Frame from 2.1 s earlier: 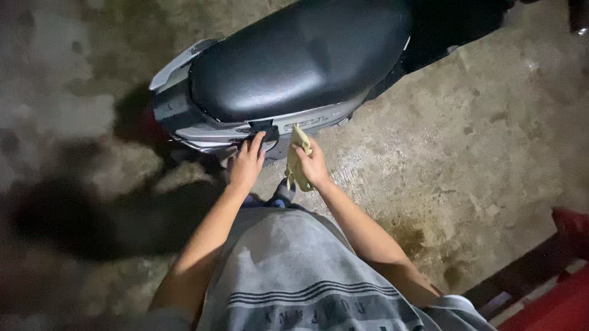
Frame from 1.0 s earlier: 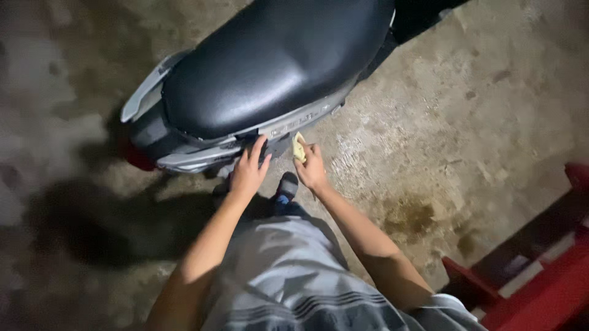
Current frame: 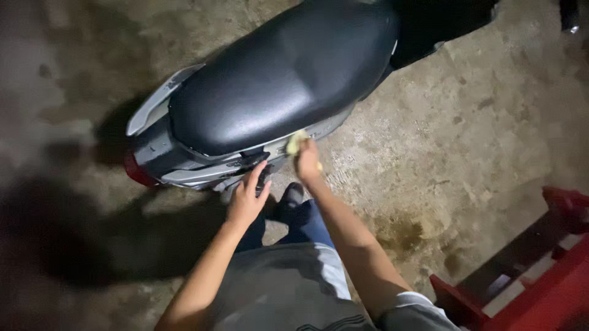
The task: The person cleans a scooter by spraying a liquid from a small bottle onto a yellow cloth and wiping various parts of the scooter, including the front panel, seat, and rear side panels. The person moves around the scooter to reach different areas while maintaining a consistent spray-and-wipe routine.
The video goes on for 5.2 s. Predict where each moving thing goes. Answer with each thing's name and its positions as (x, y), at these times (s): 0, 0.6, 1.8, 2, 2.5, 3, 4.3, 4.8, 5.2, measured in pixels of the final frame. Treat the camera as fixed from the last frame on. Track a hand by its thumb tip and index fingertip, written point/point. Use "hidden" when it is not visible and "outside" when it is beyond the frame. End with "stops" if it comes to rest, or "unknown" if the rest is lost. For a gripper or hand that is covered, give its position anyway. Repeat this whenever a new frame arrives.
small black spray bottle: (260, 181) (277, 173) (274, 179) (279, 181) (289, 172) (273, 186) (315, 156) (325, 151) (328, 149)
yellow cloth: (296, 143) (275, 157) (275, 157) (299, 148) (304, 144) (277, 159) (312, 143) (319, 140) (327, 132)
left hand: (270, 183)/(264, 161) (285, 173)/(272, 155) (281, 173)/(265, 168) (286, 174)/(271, 169) (295, 165)/(281, 164) (279, 174)/(269, 176) (322, 152)/(314, 147) (331, 148)/(323, 141) (333, 146)/(324, 139)
right hand: (294, 152)/(293, 141) (284, 170)/(272, 152) (281, 172)/(274, 152) (305, 149)/(301, 142) (310, 154)/(303, 137) (288, 166)/(276, 152) (317, 153)/(313, 140) (324, 150)/(321, 138) (329, 142)/(328, 126)

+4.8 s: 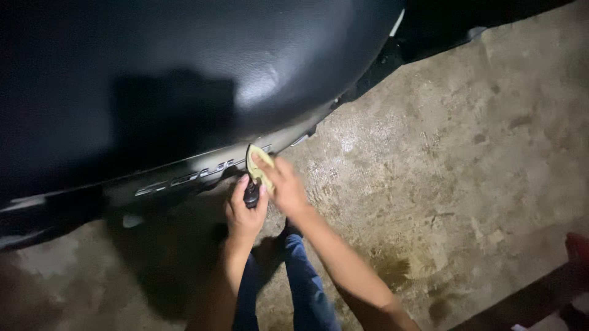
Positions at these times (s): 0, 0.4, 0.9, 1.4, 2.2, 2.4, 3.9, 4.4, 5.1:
small black spray bottle: (251, 194) (258, 191) (261, 194) (265, 198) (196, 230) (153, 243) (169, 237) (163, 210) (177, 221)
yellow cloth: (259, 165) (268, 157) (314, 130) (291, 146) (207, 186) (162, 201) (308, 168) (293, 162) (266, 179)
left hand: (265, 187)/(246, 179) (270, 184)/(251, 174) (275, 189)/(256, 177) (278, 190)/(260, 181) (207, 219)/(173, 217) (173, 227)/(156, 226) (187, 224)/(158, 232) (175, 198)/(153, 202) (192, 208)/(168, 217)
right hand: (265, 182)/(262, 163) (271, 173)/(269, 148) (312, 143)/(317, 124) (289, 162)/(291, 141) (206, 201)/(206, 175) (172, 223)/(157, 200) (298, 182)/(317, 161) (287, 172)/(298, 153) (246, 200)/(287, 163)

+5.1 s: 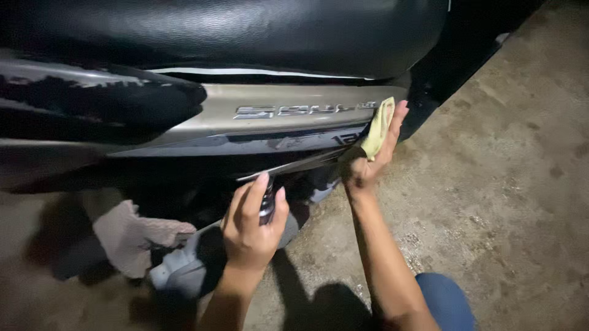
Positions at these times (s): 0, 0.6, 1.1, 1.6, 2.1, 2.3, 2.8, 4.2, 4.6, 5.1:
small black spray bottle: (267, 203) (195, 232) (239, 224) (152, 254) (234, 209) (211, 230) (242, 217) (323, 187) (354, 172) (364, 175)
yellow cloth: (378, 128) (246, 157) (341, 147) (159, 165) (347, 152) (298, 146) (347, 153) (347, 150) (409, 132) (408, 167)
left hand: (283, 191)/(261, 178) (216, 211)/(171, 205) (258, 208)/(230, 199) (168, 228)/(106, 235) (251, 196)/(217, 185) (230, 207)/(189, 199) (260, 200)/(228, 187) (332, 182)/(317, 163) (361, 167)/(356, 146) (375, 166)/(369, 144)
right hand: (358, 164)/(398, 106) (251, 166)/(255, 152) (346, 137)/(371, 116) (157, 197)/(158, 150) (358, 147)/(360, 132) (282, 155)/(298, 138) (347, 144)/(356, 125) (337, 154)/(347, 143) (416, 141)/(429, 114) (416, 160)/(424, 146)

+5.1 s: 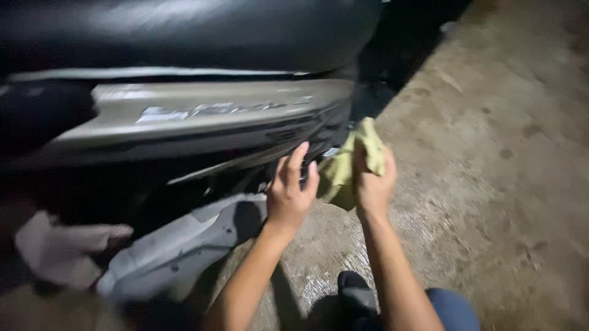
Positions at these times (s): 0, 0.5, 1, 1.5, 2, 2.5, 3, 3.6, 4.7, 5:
small black spray bottle: (302, 175) (272, 189) (246, 213) (233, 215) (197, 238) (178, 227) (193, 219) (236, 199) (309, 160) (313, 160)
yellow cloth: (352, 163) (333, 139) (292, 151) (264, 168) (266, 147) (253, 136) (201, 129) (297, 129) (352, 106) (324, 112)
left hand: (314, 165)/(303, 144) (283, 180)/(268, 168) (260, 201)/(238, 193) (250, 204)/(226, 194) (218, 221)/(184, 217) (200, 210)/(158, 202) (216, 202)/(175, 191) (255, 190)/(228, 176) (320, 154)/(309, 136) (323, 153)/(313, 139)
right hand: (359, 155)/(367, 141) (334, 142)/(348, 122) (277, 165)/(299, 139) (265, 166)/(275, 159) (268, 142)/(279, 114) (261, 132)/(260, 121) (219, 151)/(190, 102) (301, 129)/(314, 109) (359, 98)/(359, 79) (324, 118)/(329, 102)

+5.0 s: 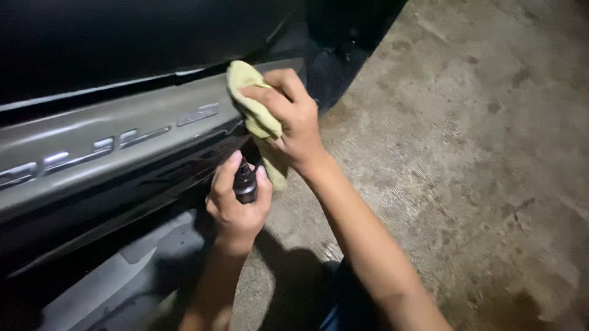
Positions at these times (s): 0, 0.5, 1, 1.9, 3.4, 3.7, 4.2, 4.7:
small black spray bottle: (245, 183) (221, 203) (120, 281) (148, 278) hidden hidden hidden hidden
yellow cloth: (255, 109) (281, 109) (148, 207) (203, 181) (551, 123) hidden hidden outside
left hand: (261, 168)/(236, 157) (237, 185)/(208, 179) (151, 253)/(85, 265) (173, 254)/(127, 257) unknown
right hand: (257, 117)/(259, 94) (284, 110)/(291, 87) (134, 220)/(140, 209) (189, 195)/(201, 179) (556, 79)/(472, 83) unknown

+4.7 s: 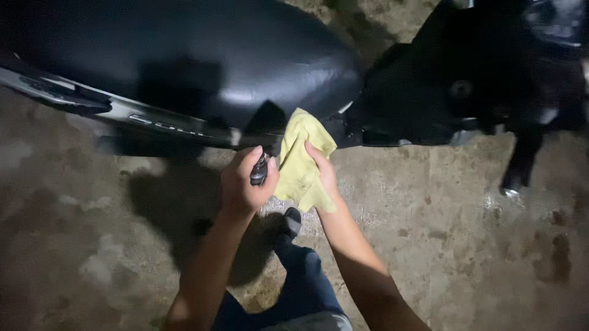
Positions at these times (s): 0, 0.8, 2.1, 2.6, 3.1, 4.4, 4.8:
small black spray bottle: (260, 170) (241, 158) (257, 162) (235, 163) (233, 165) (244, 165) (256, 167)
yellow cloth: (303, 162) (288, 150) (293, 146) (247, 145) (252, 144) (250, 151) (296, 142)
left hand: (273, 160)/(257, 149) (249, 154)/(235, 152) (262, 157)/(259, 152) (241, 159)/(230, 155) (240, 161)/(229, 157) (250, 159)/(243, 155) (264, 165)/(258, 157)
right hand: (310, 144)/(298, 137) (272, 162)/(288, 156) (287, 146)/(298, 142) (247, 156)/(248, 148) (244, 150)/(246, 144) (252, 159)/(252, 156) (299, 141)/(303, 139)

